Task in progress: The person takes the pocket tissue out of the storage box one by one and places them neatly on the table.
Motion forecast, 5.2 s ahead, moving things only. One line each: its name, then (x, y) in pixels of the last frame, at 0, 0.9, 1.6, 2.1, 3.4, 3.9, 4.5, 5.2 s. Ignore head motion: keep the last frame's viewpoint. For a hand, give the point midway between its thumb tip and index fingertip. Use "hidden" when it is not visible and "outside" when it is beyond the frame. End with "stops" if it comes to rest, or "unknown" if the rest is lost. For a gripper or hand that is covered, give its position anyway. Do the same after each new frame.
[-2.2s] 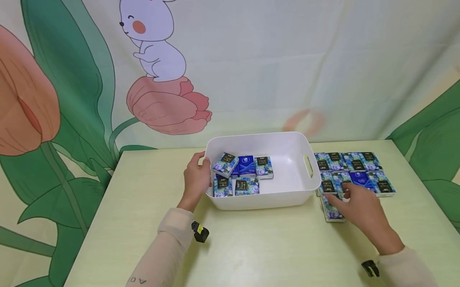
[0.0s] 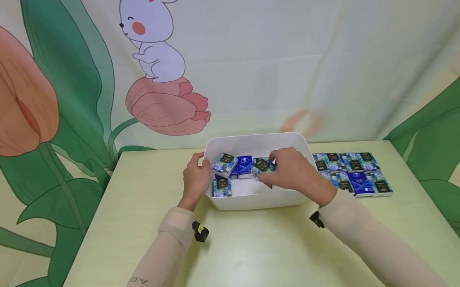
floral pocket tissue pack: (263, 167) (353, 196) (350, 207) hidden (350, 208) stops
floral pocket tissue pack: (221, 187) (221, 187) (221, 187) (221, 187) (220, 184) (228, 180) (280, 178) (371, 202)
right hand: (259, 170) (336, 189) (331, 192) (290, 169) (216, 187) (227, 184) (271, 176) (351, 196)

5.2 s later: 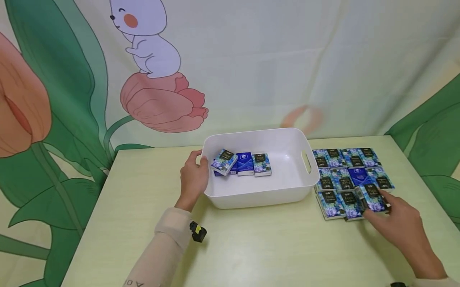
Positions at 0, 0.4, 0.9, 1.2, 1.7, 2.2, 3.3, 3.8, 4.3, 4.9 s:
floral pocket tissue pack: (224, 161) (224, 161) (224, 161) (224, 161) (224, 161) (223, 161) (235, 158) (304, 182) (374, 200) (393, 206)
right hand: (352, 193) (352, 199) (328, 178) (289, 165) (231, 168) (216, 167) (233, 165) (293, 179) (355, 196) (377, 201)

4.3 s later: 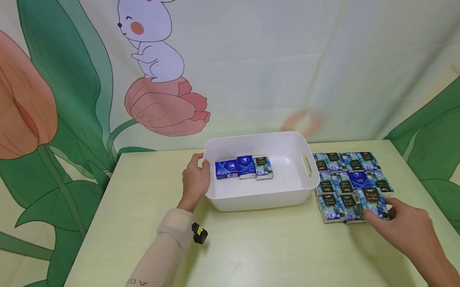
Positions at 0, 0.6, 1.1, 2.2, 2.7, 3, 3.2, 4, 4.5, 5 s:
floral pocket tissue pack: (374, 203) (393, 209) stops
floral pocket tissue pack: (263, 167) (263, 167) (263, 167) (263, 167) (262, 167) (260, 165) (260, 165) (286, 161) (331, 182) (343, 233)
right hand: (355, 199) (377, 204) (373, 195) (276, 156) (253, 162) (250, 169) (251, 168) (275, 160) (316, 180) (326, 223)

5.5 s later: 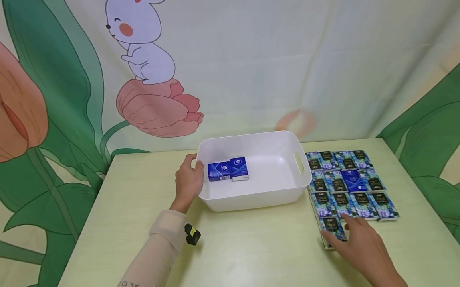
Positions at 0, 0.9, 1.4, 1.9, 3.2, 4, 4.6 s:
dark blue pocket tissue pack: (239, 168) (239, 168) (239, 168) (239, 169) (257, 156) (328, 191) (359, 233)
right hand: (316, 215) (251, 152) (231, 148) (229, 156) (250, 158) (312, 185) (339, 221)

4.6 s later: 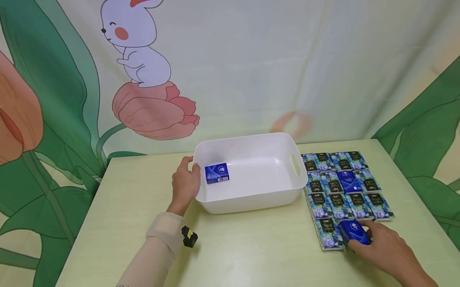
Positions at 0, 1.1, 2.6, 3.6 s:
right hand: (335, 221) (311, 173) (217, 160) (221, 168)

